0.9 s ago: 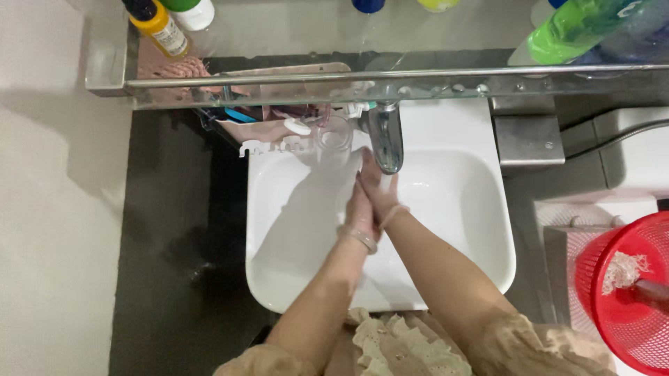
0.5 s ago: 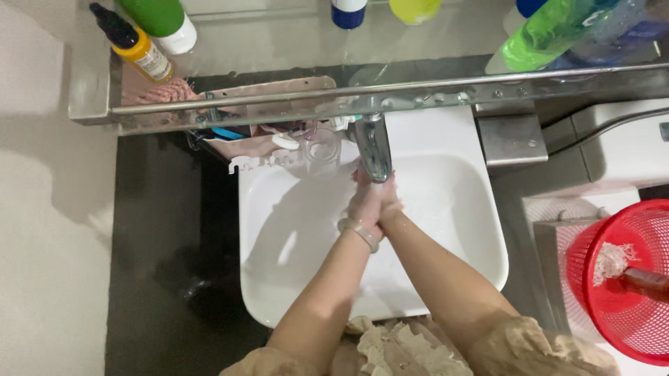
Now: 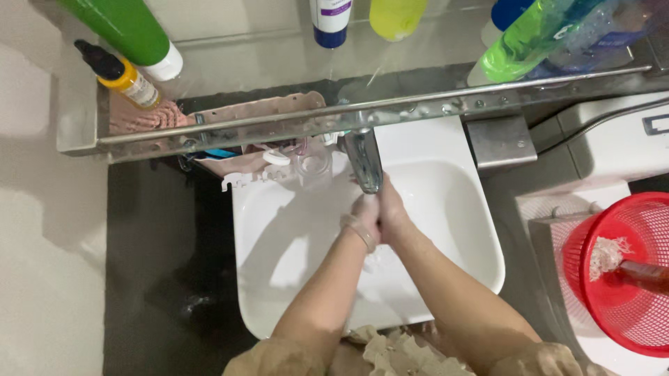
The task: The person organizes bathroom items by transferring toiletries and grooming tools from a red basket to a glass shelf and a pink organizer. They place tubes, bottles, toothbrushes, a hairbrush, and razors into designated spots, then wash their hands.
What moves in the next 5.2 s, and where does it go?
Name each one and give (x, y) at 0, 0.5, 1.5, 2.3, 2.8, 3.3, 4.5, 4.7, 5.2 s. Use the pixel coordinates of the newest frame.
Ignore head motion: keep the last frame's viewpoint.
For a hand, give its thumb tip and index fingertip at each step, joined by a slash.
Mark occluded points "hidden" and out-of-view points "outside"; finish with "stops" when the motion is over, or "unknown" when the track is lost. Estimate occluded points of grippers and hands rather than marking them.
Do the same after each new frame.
chrome faucet lever: (356, 108) (356, 108) (356, 108) (391, 133) (399, 141) (399, 141) hidden hidden hidden
left hand: (372, 182)/(387, 187) (355, 181)/(364, 177) (372, 192)/(382, 197) (397, 205)/(385, 207) (409, 262)/(428, 235) (608, 303)/(613, 288) (647, 271)/(622, 275) outside/(662, 267) outside
right hand: (359, 181)/(351, 188) (367, 182)/(366, 191) (344, 227)/(345, 223) (396, 186)/(412, 131) (401, 302)/(386, 251) (526, 240)/(505, 239) outside outside outside

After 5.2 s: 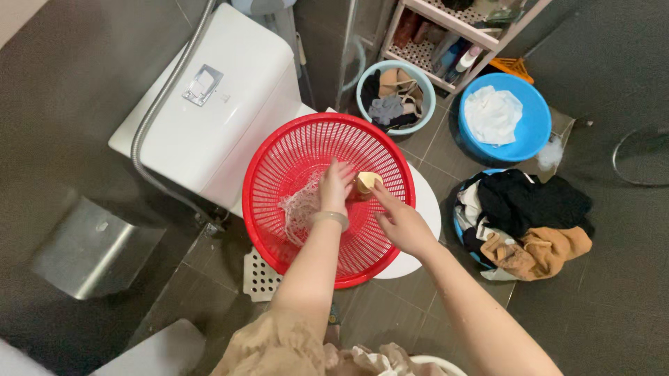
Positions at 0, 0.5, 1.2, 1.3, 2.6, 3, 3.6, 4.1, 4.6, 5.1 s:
left hand: (333, 158)/(346, 161) (358, 110)/(355, 110) outside/(443, 3) outside outside outside outside outside outside outside
right hand: (379, 218)/(375, 187) (403, 180)/(407, 163) (521, 91)/(531, 64) (535, 81)/(542, 55) outside outside outside outside outside outside

